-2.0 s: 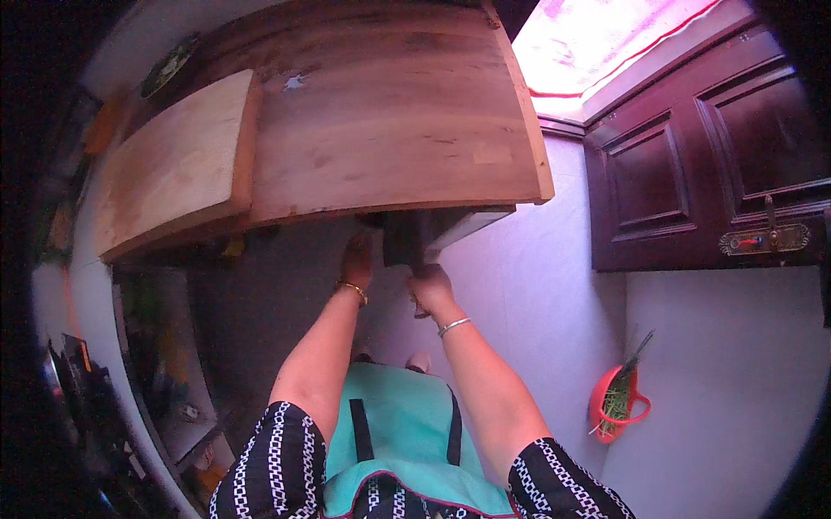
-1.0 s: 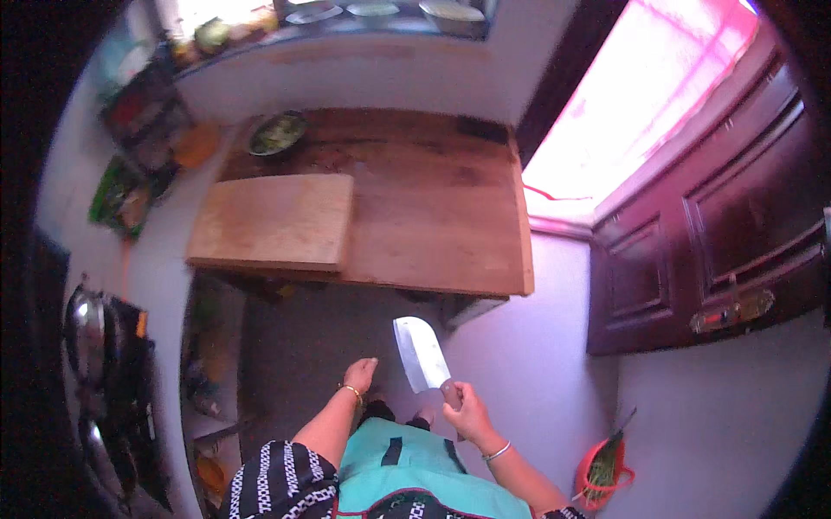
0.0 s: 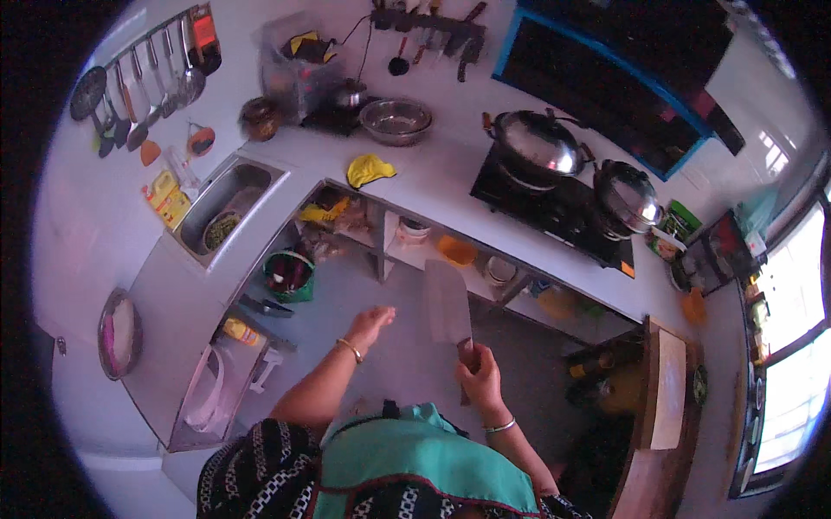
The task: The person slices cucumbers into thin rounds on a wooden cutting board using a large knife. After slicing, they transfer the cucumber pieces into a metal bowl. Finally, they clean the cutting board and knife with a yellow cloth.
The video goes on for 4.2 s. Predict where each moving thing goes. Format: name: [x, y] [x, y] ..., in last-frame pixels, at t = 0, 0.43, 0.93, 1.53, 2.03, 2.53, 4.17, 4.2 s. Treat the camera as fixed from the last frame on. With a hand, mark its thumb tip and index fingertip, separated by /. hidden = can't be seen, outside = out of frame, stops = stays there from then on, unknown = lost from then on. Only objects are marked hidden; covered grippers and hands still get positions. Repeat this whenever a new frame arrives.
large cleaver with wooden handle: [449, 308] [421, 235] [423, 187] [518, 232] [665, 386] [704, 416] outside outside
yellow and black cloth: [369, 170] [369, 170] [374, 172] [470, 229] [668, 349] [705, 410] [661, 497] [661, 497]
left hand: [389, 309]/[393, 311] [366, 234]/[372, 241] [373, 189]/[367, 179] [465, 233]/[464, 233] [659, 344]/[657, 347] [701, 413]/[702, 408] [669, 485]/[664, 485] [669, 483]/[663, 483]
right hand: [457, 363]/[468, 346] [430, 285]/[440, 273] [417, 227]/[429, 223] [485, 275]/[505, 274] [624, 403]/[636, 405] [677, 422]/[684, 430] outside outside

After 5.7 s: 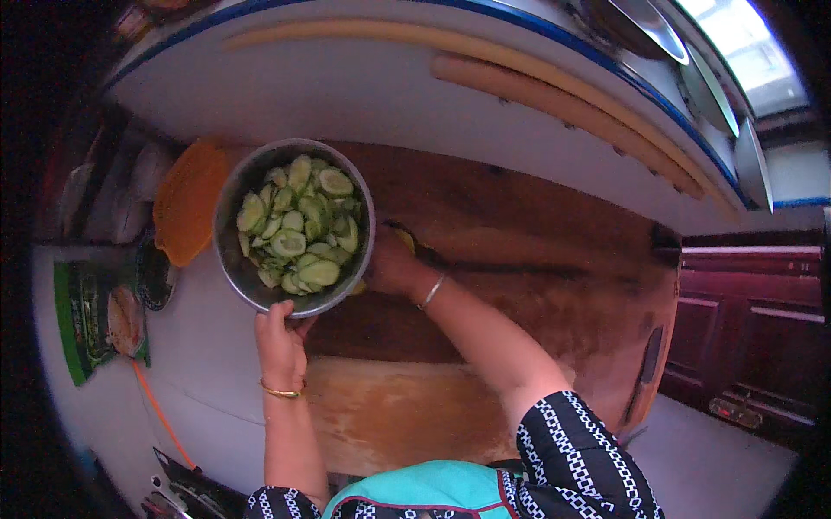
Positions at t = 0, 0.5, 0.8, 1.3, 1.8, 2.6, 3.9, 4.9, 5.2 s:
yellow and black cloth: [396, 243] [480, 296] [555, 311] [462, 348] [390, 404] [350, 440] [465, 416] stops
metal bowl of cucumber slices: [295, 228] [333, 246] [316, 226] stops
wooden cutting board: [409, 415] [409, 415] [409, 415] [320, 436] [318, 403] [309, 424] [306, 436] [322, 479] outside
left hand: [285, 302]/[285, 285] [328, 288]/[333, 278] [378, 355]/[375, 336] [358, 397]/[355, 379] [195, 399]/[188, 383] [242, 428]/[231, 399] [255, 459]/[253, 453] [330, 507]/[338, 479] outside
right hand: [352, 263]/[347, 246] [495, 308]/[482, 310] [555, 324]/[577, 301] [483, 361]/[477, 331] [385, 427]/[382, 399] [374, 459]/[355, 446] [498, 458]/[501, 442] [361, 456]/[368, 423] outside/[379, 497]

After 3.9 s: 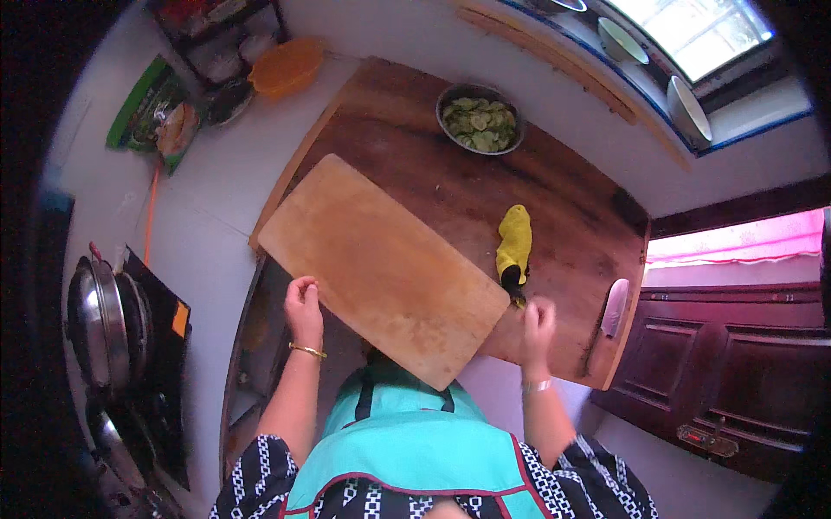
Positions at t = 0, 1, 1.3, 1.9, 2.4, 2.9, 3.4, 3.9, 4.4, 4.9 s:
wooden cutting board: [379, 269] [378, 306] [365, 403] outside outside [345, 518] outside outside outside outside
left hand: [314, 284]/[313, 280] [361, 352]/[369, 340] [367, 441]/[371, 430] outside outside [341, 511]/[352, 518] [347, 514]/outside outside outside [331, 518]/[328, 518]
right hand: [522, 309]/[523, 304] [428, 281]/[440, 259] [409, 373]/[416, 343] [342, 500]/[341, 490] [344, 502]/[348, 499] [345, 499]/[345, 496] [352, 516]/outside outside outside outside

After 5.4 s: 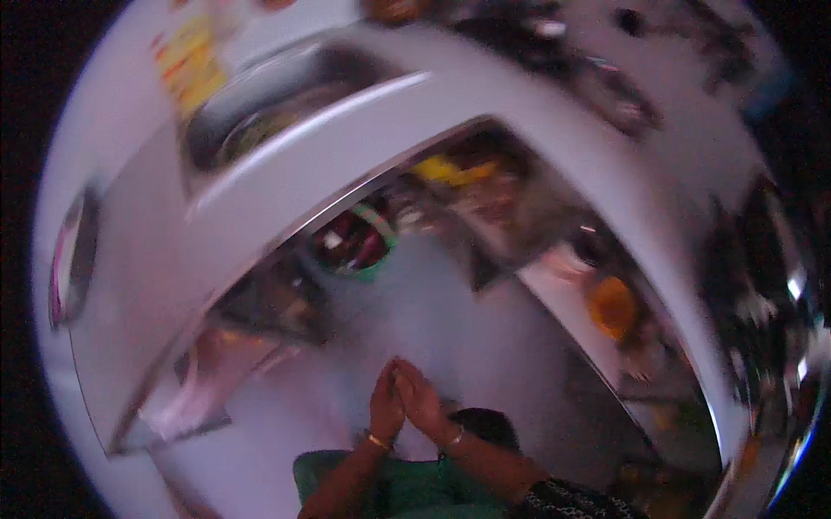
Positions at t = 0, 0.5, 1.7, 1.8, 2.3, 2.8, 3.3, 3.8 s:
left hand: [398, 380]/[392, 362] outside outside outside outside [707, 518]/[704, 518] outside outside

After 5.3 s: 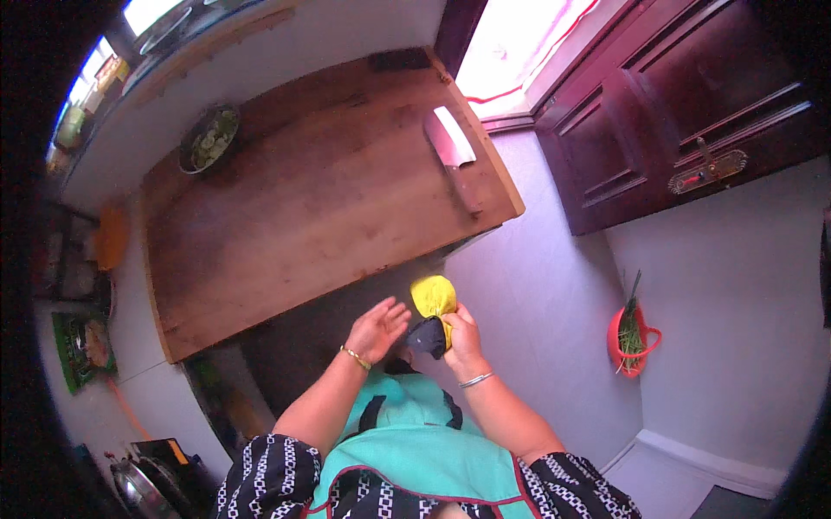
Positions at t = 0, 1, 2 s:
yellow and black cloth: [432, 314] [327, 120] [300, 97]
left hand: [384, 303]/[394, 299] [307, 114]/[311, 105] [246, 91]/[250, 86]
right hand: [443, 313]/[440, 295] [338, 140]/[335, 123] [247, 2]/[246, 1]

